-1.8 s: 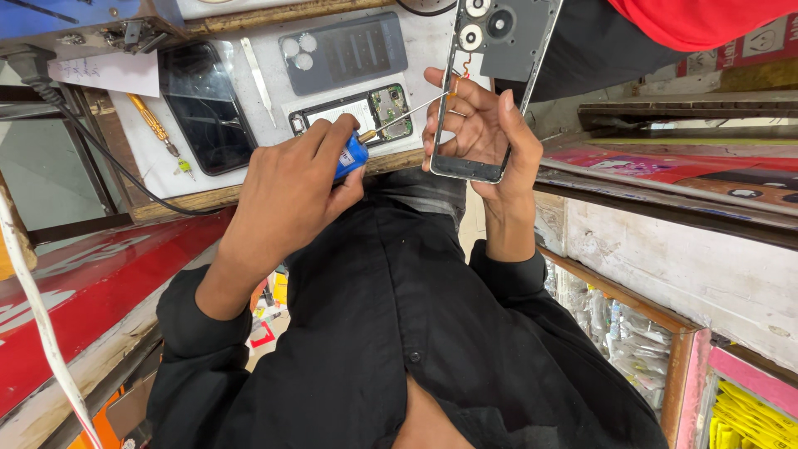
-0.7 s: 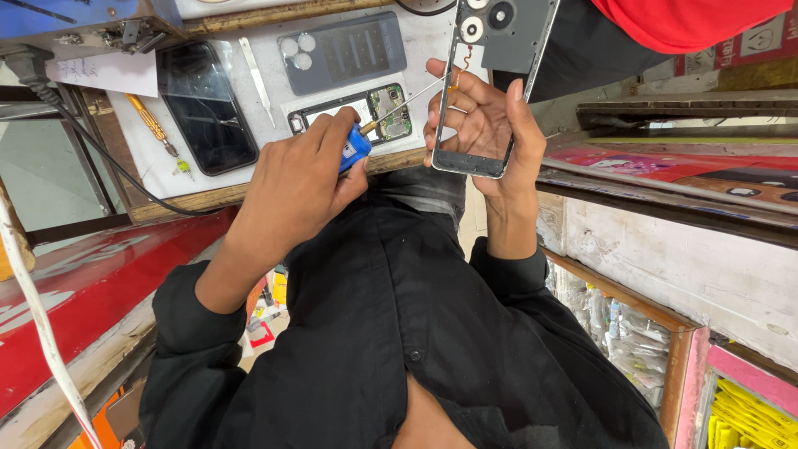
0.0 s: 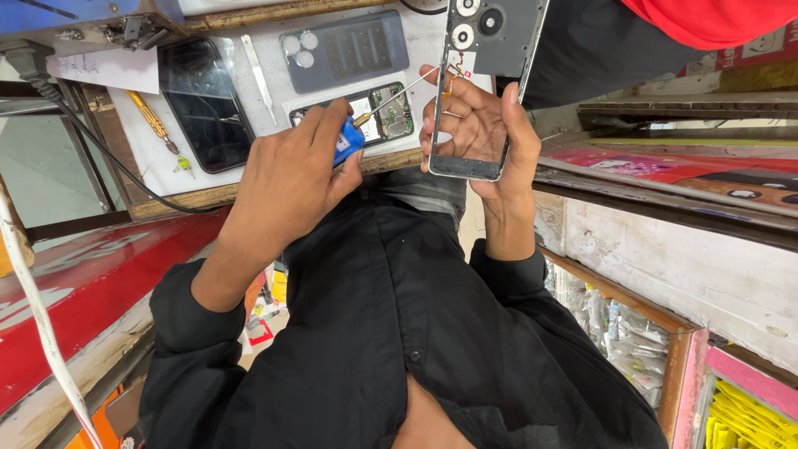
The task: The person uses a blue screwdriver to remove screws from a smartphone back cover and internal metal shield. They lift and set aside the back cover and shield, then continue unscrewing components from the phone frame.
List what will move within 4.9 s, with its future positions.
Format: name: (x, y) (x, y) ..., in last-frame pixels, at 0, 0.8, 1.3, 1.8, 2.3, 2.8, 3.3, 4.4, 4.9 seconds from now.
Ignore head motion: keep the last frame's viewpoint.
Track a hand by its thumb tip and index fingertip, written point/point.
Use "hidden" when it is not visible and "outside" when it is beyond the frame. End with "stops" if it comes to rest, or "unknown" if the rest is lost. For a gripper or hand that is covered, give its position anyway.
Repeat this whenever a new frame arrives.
blue electric screwdriver: (348, 141) (346, 143) (346, 156) (342, 128) (346, 127) (364, 128) (374, 120) (344, 166) (341, 190)
phone housing frame with camera rings: (481, 80) (483, 112) (481, 108) (477, 85) (462, 85) (469, 74) (466, 72) (433, 88) (420, 129)
left hand: (359, 158)/(342, 104) (357, 160)/(339, 107) (356, 170)/(338, 121) (354, 145)/(332, 95) (357, 142)/(331, 91) (379, 142)/(349, 93) (390, 134)/(358, 88) (359, 176)/(362, 131) (351, 199)/(354, 160)
right hand: (521, 85)/(424, 73) (530, 116)/(427, 114) (528, 113)/(424, 106) (525, 93)/(420, 87) (505, 91)/(409, 75) (506, 83)/(413, 53) (497, 88)/(412, 53) (441, 88)/(430, 76) (434, 136)/(429, 125)

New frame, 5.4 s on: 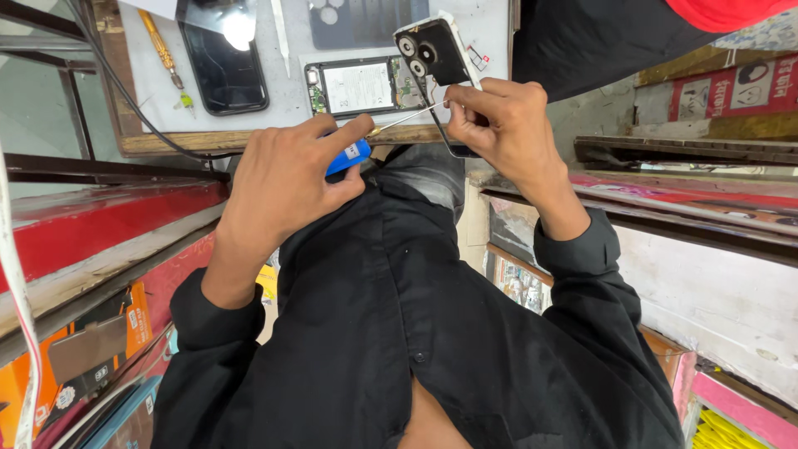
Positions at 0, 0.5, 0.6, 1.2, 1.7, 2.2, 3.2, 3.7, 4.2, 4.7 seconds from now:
blue electric screwdriver: (350, 155) (305, 121) (364, 125) (336, 116) (332, 160) (373, 166) (385, 169) (399, 181) (386, 169) (376, 170)
phone housing frame with camera rings: (446, 82) (500, 82) (483, 82) (428, 138) (429, 84) (420, 85) (414, 86) (414, 86) (422, 82) (417, 88)
left hand: (353, 171)/(365, 119) (356, 129)/(319, 107) (398, 138)/(369, 118) (368, 144)/(349, 107) (347, 158)/(322, 118) (391, 174)/(366, 138) (402, 176)/(378, 141) (409, 193)/(393, 151) (397, 184)/(377, 135) (391, 185)/(368, 135)
right hand: (457, 109)/(453, 97) (499, 86)/(497, 80) (478, 95)/(479, 93) (475, 107)/(460, 75) (485, 80)/(478, 58) (480, 89)/(472, 46) (475, 95)/(467, 52) (477, 94)/(468, 54) stops

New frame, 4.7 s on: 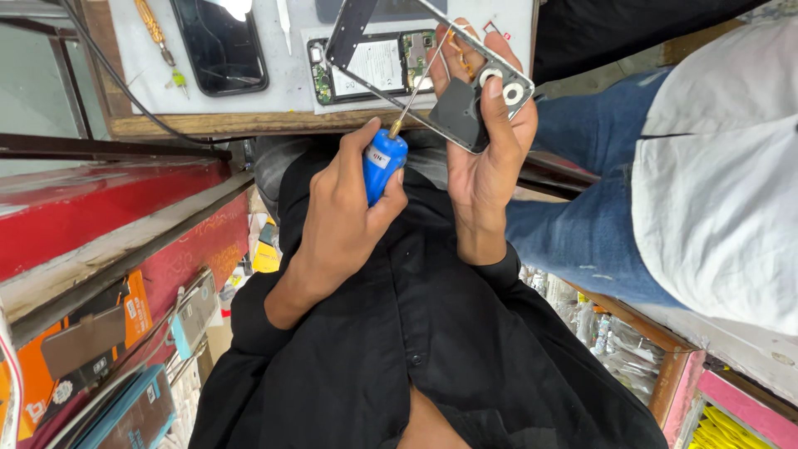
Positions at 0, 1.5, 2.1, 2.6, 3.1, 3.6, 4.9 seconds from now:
blue electric screwdriver: (383, 160) (392, 159) (394, 160) (391, 164) (367, 161) (353, 167) (369, 157)
phone housing frame with camera rings: (429, 70) (431, 68) (431, 68) (423, 63) (463, 60) (476, 54) (471, 123)
left hand: (399, 175)/(375, 121) (404, 176)/(384, 122) (408, 175)/(387, 122) (404, 179)/(384, 127) (380, 177)/(384, 119) (360, 183)/(380, 127) (384, 172)/(375, 111)
right hand: (497, 82)/(491, 35) (500, 79)/(490, 32) (504, 79)/(488, 34) (494, 79)/(486, 26) (496, 64)/(495, 49) (484, 91)/(487, 86) (506, 76)/(495, 50)

